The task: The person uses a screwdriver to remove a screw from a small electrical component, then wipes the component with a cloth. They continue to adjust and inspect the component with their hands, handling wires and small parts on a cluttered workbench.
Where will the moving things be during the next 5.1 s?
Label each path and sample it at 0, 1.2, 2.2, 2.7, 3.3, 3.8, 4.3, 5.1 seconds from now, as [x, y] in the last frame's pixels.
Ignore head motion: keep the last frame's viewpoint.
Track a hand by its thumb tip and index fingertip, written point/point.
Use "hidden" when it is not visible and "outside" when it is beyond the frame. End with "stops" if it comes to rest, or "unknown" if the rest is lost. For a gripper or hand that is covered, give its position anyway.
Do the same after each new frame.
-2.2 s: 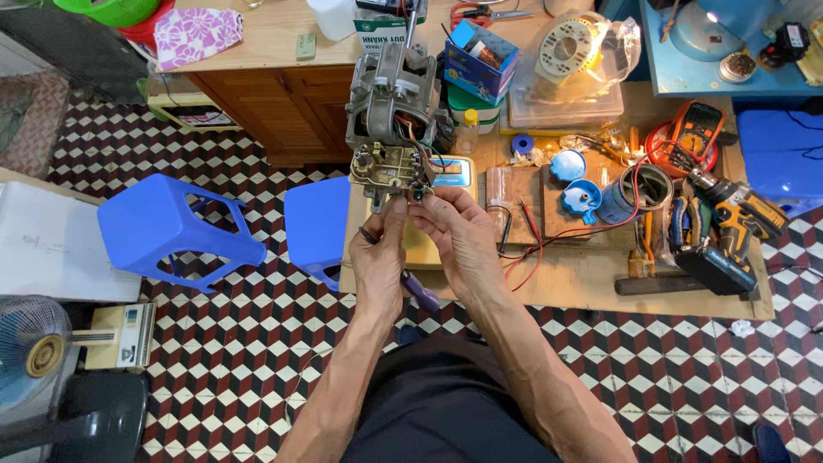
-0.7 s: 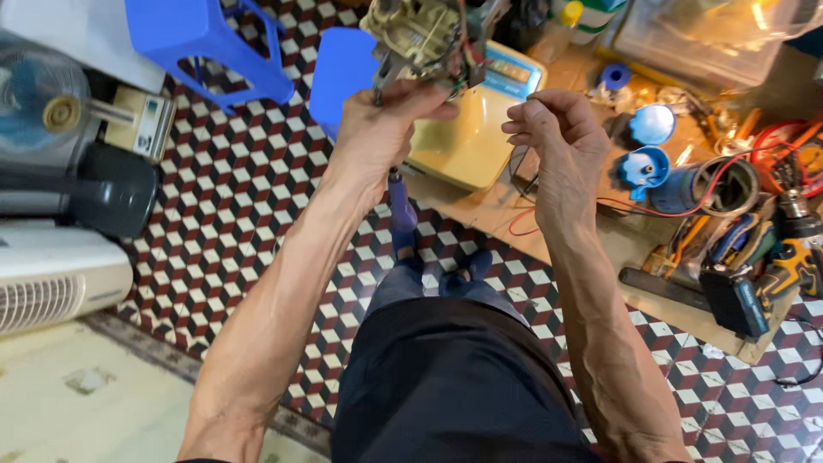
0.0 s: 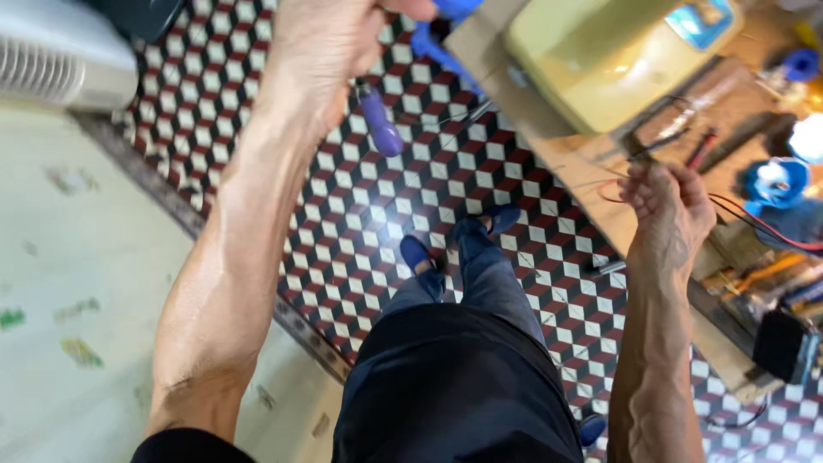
purple-handled screwdriver: [375, 116] [393, 318] [408, 291] [407, 289] [397, 324] [433, 327] [463, 299] [494, 274]
small metal screw with washer: hidden hidden [462, 248] [450, 243] [446, 258] [473, 246] [503, 233] [550, 221]
left hand: outside [342, 266]/[368, 263] [382, 257]/[399, 257] [390, 247]/[405, 245] [401, 275]/[417, 253] [435, 258]/[455, 238] [481, 223]/[501, 215] [523, 192]/[530, 184]
right hand: [662, 168]/[658, 165] [484, 259]/[480, 258] [453, 240]/[466, 239] [449, 234]/[450, 232] [457, 268]/[454, 252] [492, 260]/[483, 241] [516, 246]/[510, 227] [566, 231]/[559, 212]

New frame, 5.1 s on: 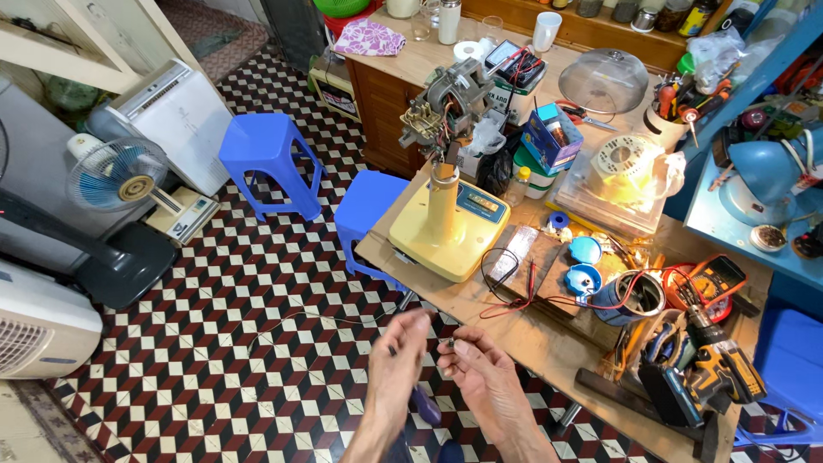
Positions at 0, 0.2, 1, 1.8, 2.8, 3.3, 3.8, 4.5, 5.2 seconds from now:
purple-handled screwdriver: [423, 404] [416, 335] [428, 274] [413, 282] [423, 278] [417, 277] [422, 276] [422, 266] [430, 269]
small metal screw with washer: [451, 343] [451, 304] [439, 191] [457, 194] [468, 183] [472, 171] [473, 170] [473, 158] [477, 160]
left hand: [420, 323]/[428, 320] [412, 254]/[422, 254] [450, 200]/[448, 219] [429, 207]/[428, 216] [444, 208]/[446, 215] [443, 208]/[445, 213] [450, 206]/[450, 215] [468, 200]/[460, 212] [474, 202]/[463, 213]
right hand: [464, 346]/[457, 336] [473, 321]/[468, 310] [474, 240]/[477, 223] [461, 234]/[456, 219] [466, 231]/[462, 215] [471, 218]/[465, 210] [477, 219]/[469, 212] [490, 210]/[485, 204] [500, 212]/[496, 205]

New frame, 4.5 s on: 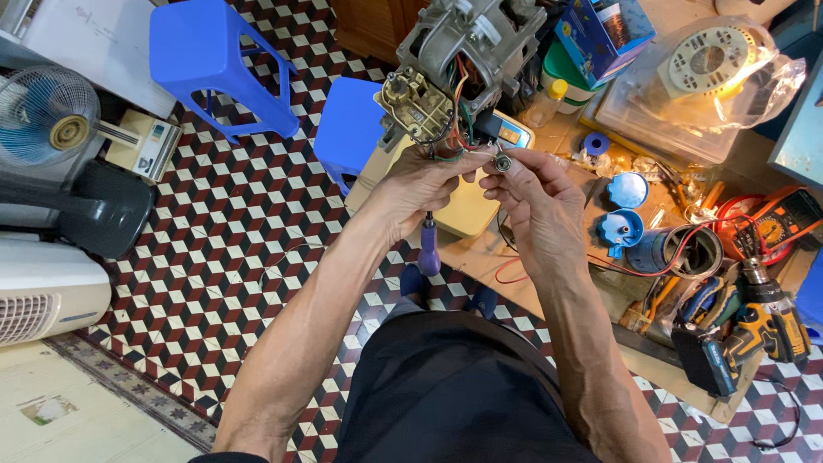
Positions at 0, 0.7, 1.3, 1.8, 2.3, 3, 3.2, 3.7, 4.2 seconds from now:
purple-handled screwdriver: [428, 244] [438, 246] [438, 240] [435, 238] [438, 234] [437, 250] [419, 258] [431, 313] [487, 284]
left hand: [484, 155]/[473, 166] [491, 157]/[477, 169] [490, 160]/[480, 169] [496, 161]/[482, 166] [505, 166]/[506, 166] [475, 164]/[481, 176] [435, 171]/[445, 178] [376, 243]/[400, 246] [418, 230]/[442, 227]
right hand: [514, 166]/[506, 153] [527, 166]/[521, 152] [525, 174]/[518, 162] [534, 173]/[527, 155] [552, 178]/[546, 161] [527, 181]/[517, 169] [569, 200]/[569, 190] [569, 217]/[571, 216] [530, 260]/[541, 233]

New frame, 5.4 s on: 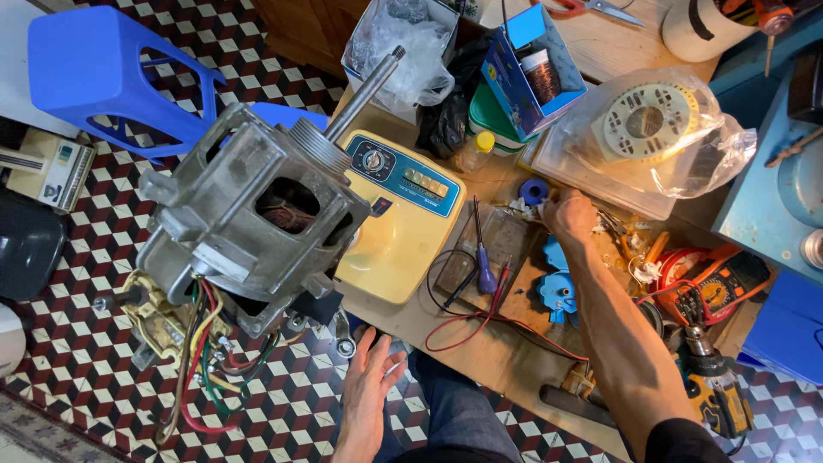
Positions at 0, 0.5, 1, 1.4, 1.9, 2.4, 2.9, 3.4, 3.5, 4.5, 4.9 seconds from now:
small white cloth: [545, 208] [517, 252] [449, 266] [427, 279] [410, 306] [449, 307] [468, 271] [403, 237] [403, 240] [468, 292] [492, 294]
beige sleeved motor cable: [177, 392] [177, 392] [177, 392] [177, 392] hidden hidden hidden [328, 159] [324, 157] [420, 181] [433, 187]
left hand: [382, 338]/[376, 333] [491, 266]/[498, 253] [441, 268]/[445, 256] [429, 283]/[428, 263] [408, 304]/[403, 290] [415, 248]/[422, 203] [380, 212]/[390, 181] [292, 190]/[315, 188] [292, 192]/[313, 188] [384, 182]/[389, 186] [378, 193]/[392, 191]
right hand: [535, 196]/[548, 197] [535, 239]/[536, 234] [466, 250]/[450, 246] [458, 261]/[455, 251] [446, 290]/[433, 277] [472, 287]/[472, 284] [477, 221]/[475, 193] [395, 182]/[392, 162] [392, 186]/[391, 166] [432, 217]/[430, 199] [459, 226]/[457, 205]

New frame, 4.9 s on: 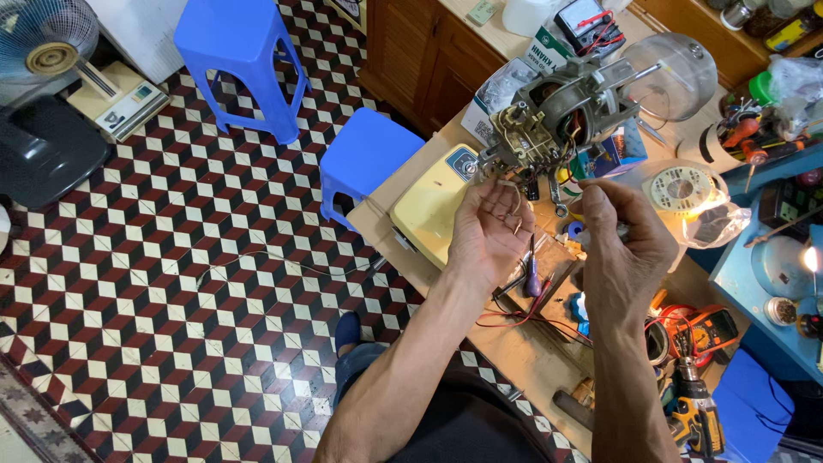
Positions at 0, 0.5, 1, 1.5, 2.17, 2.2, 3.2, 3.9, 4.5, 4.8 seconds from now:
small white cloth: [621, 231] [605, 229] [585, 255] hidden hidden hidden hidden hidden hidden hidden
beige sleeved motor cable: [514, 199] [466, 164] [494, 174] [495, 149] [508, 151] [507, 151] [531, 199] [527, 216] [494, 213] [499, 231]
left hand: [487, 185]/[498, 186] [478, 184]/[482, 179] [480, 159]/[493, 161] [475, 157]/[478, 146] [488, 150]/[507, 116] [487, 147]/[508, 116] [502, 185]/[532, 176] [491, 182]/[521, 190] [471, 192]/[484, 176] [479, 204]/[500, 215]
right hand: [595, 193]/[587, 185] [576, 196]/[574, 186] [562, 196]/[573, 180] [498, 163]/[506, 150] [509, 169]/[517, 154] [509, 170]/[518, 155] [537, 230]/[551, 201] [530, 256]/[532, 215] [508, 246]/[516, 225] [503, 238]/[516, 219]

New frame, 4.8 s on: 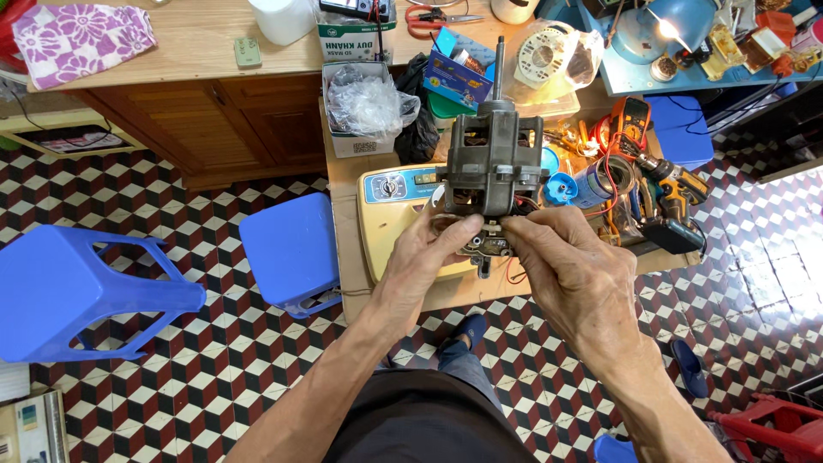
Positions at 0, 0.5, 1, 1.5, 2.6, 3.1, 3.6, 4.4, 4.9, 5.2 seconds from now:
beige sleeved motor cable: [491, 228] [495, 225] [507, 228] [484, 230] [501, 192] [473, 206] stops
left hand: [467, 231]/[468, 207] [479, 244]/[484, 222] [494, 251]/[491, 232] [438, 274]/[454, 247] [522, 194]/[515, 171] [496, 213]/[491, 185] [433, 284]/[449, 272] [396, 245]/[419, 241] [412, 234]/[445, 256] [407, 213]/[438, 238]
right hand: [515, 240]/[511, 220] [520, 252]/[518, 231] [526, 260]/[530, 246] [545, 252]/[549, 236] [639, 240]/[650, 236] [597, 250]/[604, 239] [659, 239]/[619, 247] [422, 10]/[424, 36] [411, 2]/[424, 60] [395, 37]/[389, 40]

